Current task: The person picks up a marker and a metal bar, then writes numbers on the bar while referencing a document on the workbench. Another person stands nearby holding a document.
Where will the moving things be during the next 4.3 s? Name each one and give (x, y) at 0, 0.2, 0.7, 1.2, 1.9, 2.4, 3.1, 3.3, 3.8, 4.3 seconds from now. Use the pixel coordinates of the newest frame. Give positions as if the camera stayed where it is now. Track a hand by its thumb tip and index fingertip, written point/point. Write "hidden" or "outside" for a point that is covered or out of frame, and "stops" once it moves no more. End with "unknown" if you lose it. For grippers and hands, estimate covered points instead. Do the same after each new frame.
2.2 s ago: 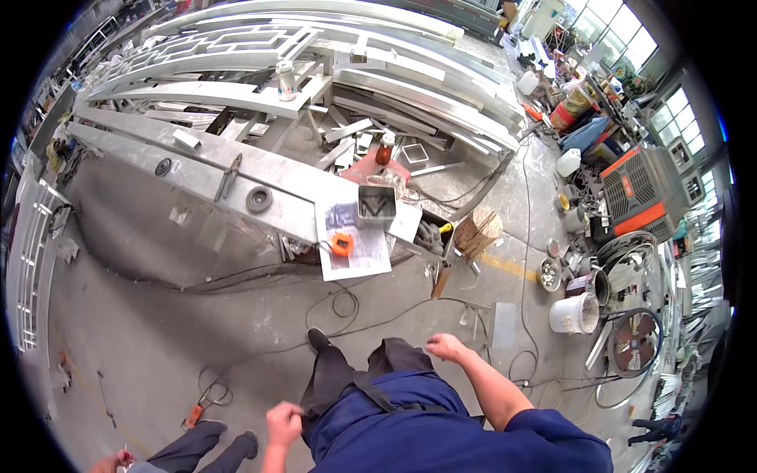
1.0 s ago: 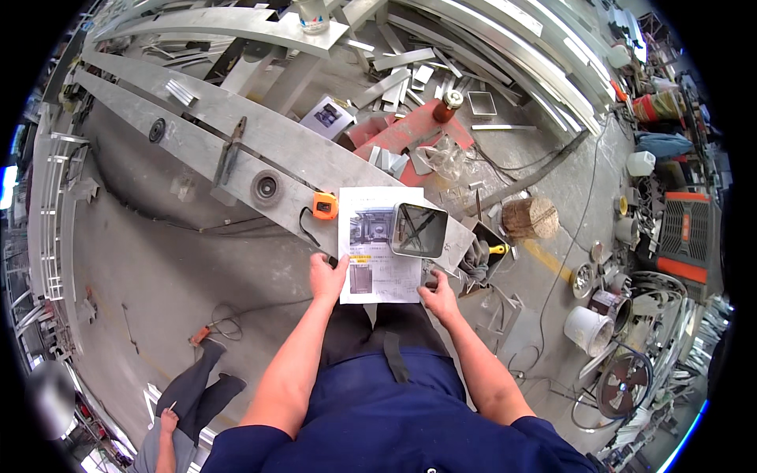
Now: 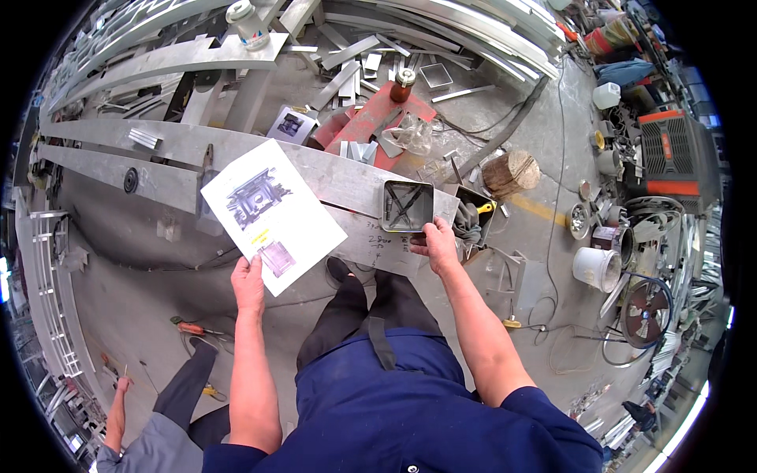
printed paper document: (273, 216) (280, 215) (312, 222) (322, 222) (326, 213) (306, 232) (336, 231) (357, 231) (378, 222) (361, 222)
square metal tin: (407, 207) (403, 201) (403, 201) (403, 201) (403, 201) (403, 201) (407, 199) (393, 182) (389, 174) (363, 191)
white marker with black cap: hidden hidden hidden hidden hidden (463, 233) (439, 181) (433, 161) (441, 159) (380, 234)
left hand: (256, 255)/(262, 251) (259, 258)/(263, 251) (278, 256)/(282, 256) (280, 263)/(282, 263) (288, 259)/(290, 258) (279, 282)/(281, 279) (317, 263)/(319, 261) (342, 253)/(341, 248) (351, 251)/(348, 247) (328, 252)/(325, 243)
right hand: (425, 224)/(426, 215) (420, 232)/(424, 229) (436, 282)/(442, 272) (457, 232)/(455, 222) (461, 235)/(461, 230) (469, 245)/(470, 246) (426, 204)/(430, 193) (420, 188)/(423, 175) (418, 185)/(421, 170) (380, 248)/(385, 235)

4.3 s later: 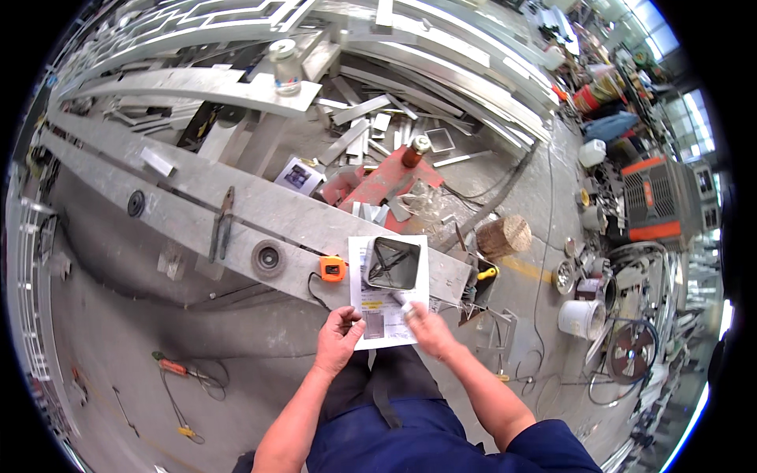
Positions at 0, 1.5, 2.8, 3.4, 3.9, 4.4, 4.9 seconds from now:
white marker with black cap: (405, 305) (570, 364) outside outside outside stops
left hand: (359, 320)/(355, 312) (590, 323)/(585, 330) (544, 443)/(541, 440) (552, 432)/(550, 427) (579, 438)/(579, 432) (581, 441)/(579, 439) (595, 452)/(594, 450)
right hand: (406, 318)/(408, 305) (571, 361)/(571, 357) outside outside outside outside outside

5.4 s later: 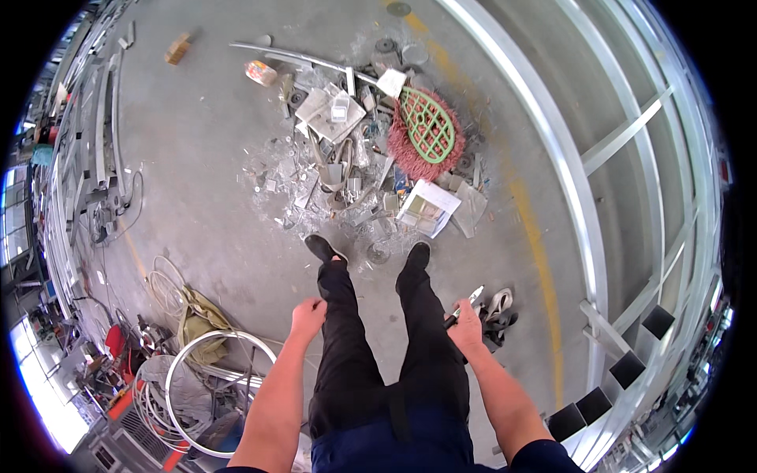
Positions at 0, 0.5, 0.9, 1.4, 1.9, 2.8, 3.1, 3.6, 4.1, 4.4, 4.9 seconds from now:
white marker with black cap: (464, 307) (433, 302) (427, 298) (437, 283) (405, 208) (309, 393) (310, 457) outside outside outside outside
flat aluminium bar: (306, 189) (306, 189) (308, 189) (306, 196) (276, 292) (434, 465) (442, 468) outside outside outside outside
left hand: (325, 303)/(326, 306) (318, 226)/(314, 227) (305, 212)/(294, 199) (316, 241)/(325, 238) (319, 353)/(325, 343) (438, 465)/(444, 460) (445, 469)/(449, 466) outside outside outside outside
right hand: (447, 316)/(457, 307) (417, 302)/(430, 294) (417, 297)/(431, 285) (422, 286)/(433, 273) (395, 233)/(392, 208) (315, 399)/(306, 389) (315, 459)/(309, 455) outside outside outside outside

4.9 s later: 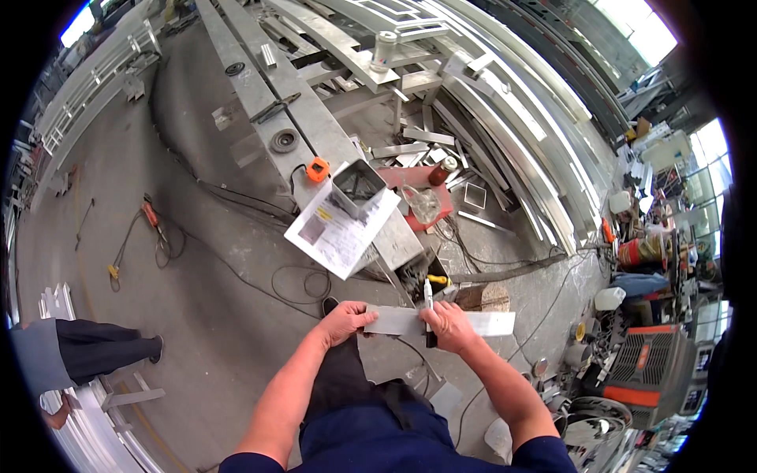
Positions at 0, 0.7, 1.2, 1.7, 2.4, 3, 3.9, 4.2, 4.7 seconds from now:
printed paper document: (341, 225) (341, 225) (341, 225) (343, 196) (329, 180) stops
square metal tin: (358, 189) (358, 189) (354, 192) (333, 156) (317, 140) stops
white marker with black cap: (428, 312) (446, 337) (440, 326) (434, 314) (368, 222) (378, 232) (408, 221) (417, 209) (392, 238)
flat aluminium bar: (439, 322) (443, 345) (435, 330) (430, 323) (377, 225) (383, 234) (391, 227) (390, 220) (393, 214)
orange tape measure: (317, 170) (301, 142) (288, 141) stops
left hand: (376, 313)/(380, 318) (307, 170)/(310, 152) (351, 177)/(343, 183) (312, 159)/(309, 159) (331, 250)/(308, 251) (340, 235)/(303, 243) (364, 247)/(347, 231) (365, 246)/(361, 231) (364, 248)/(364, 236)
right hand: (431, 327)/(423, 316) (431, 358)/(440, 338) (423, 347)/(435, 326) (419, 337)/(427, 314) (374, 240)/(364, 227) (383, 246)/(373, 234) (416, 233)/(405, 221) (419, 225)/(411, 210) (378, 233)/(382, 224)

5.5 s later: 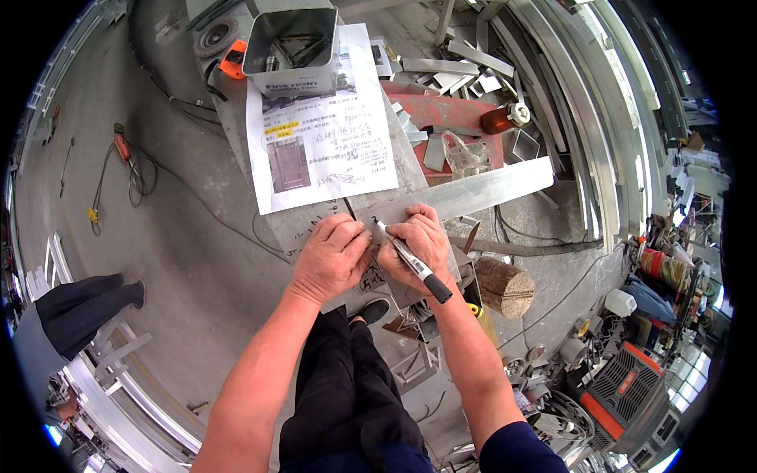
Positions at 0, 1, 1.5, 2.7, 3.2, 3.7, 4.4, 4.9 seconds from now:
white marker with black cap: (413, 261) (418, 258) (419, 261) (428, 256) (427, 258) (422, 261) stops
right hand: (392, 237)/(394, 231) (395, 232)/(404, 226) (399, 233)/(404, 230) (412, 232)/(418, 223) (407, 237)/(412, 227) (401, 243)/(406, 233) stops

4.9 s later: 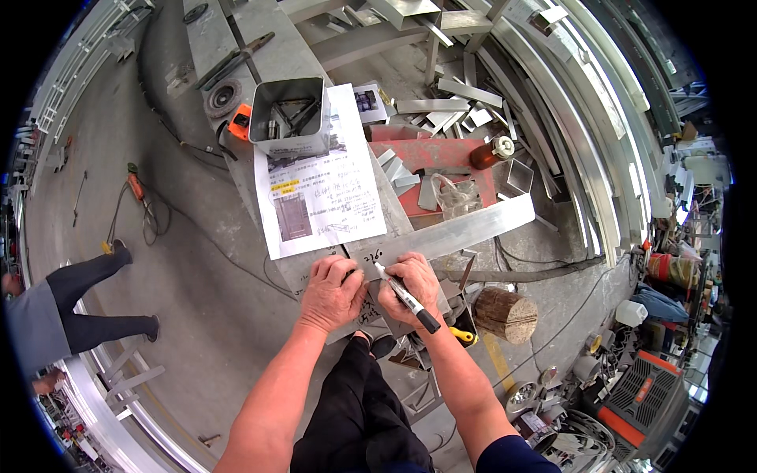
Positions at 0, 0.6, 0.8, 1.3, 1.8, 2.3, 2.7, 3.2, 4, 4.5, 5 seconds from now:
white marker with black cap: (407, 297) (407, 296) (408, 292) (409, 294) (413, 292) (414, 292) (413, 291) (410, 284) (398, 278) (394, 280) (392, 276)
right hand: (389, 281)/(393, 272) (389, 280)/(392, 271) (389, 278)/(395, 266) (389, 279)/(395, 267) (390, 279)/(397, 269) (389, 278)/(395, 270) (390, 278)/(396, 270) (387, 272)/(397, 258) (385, 270)/(391, 257) stops

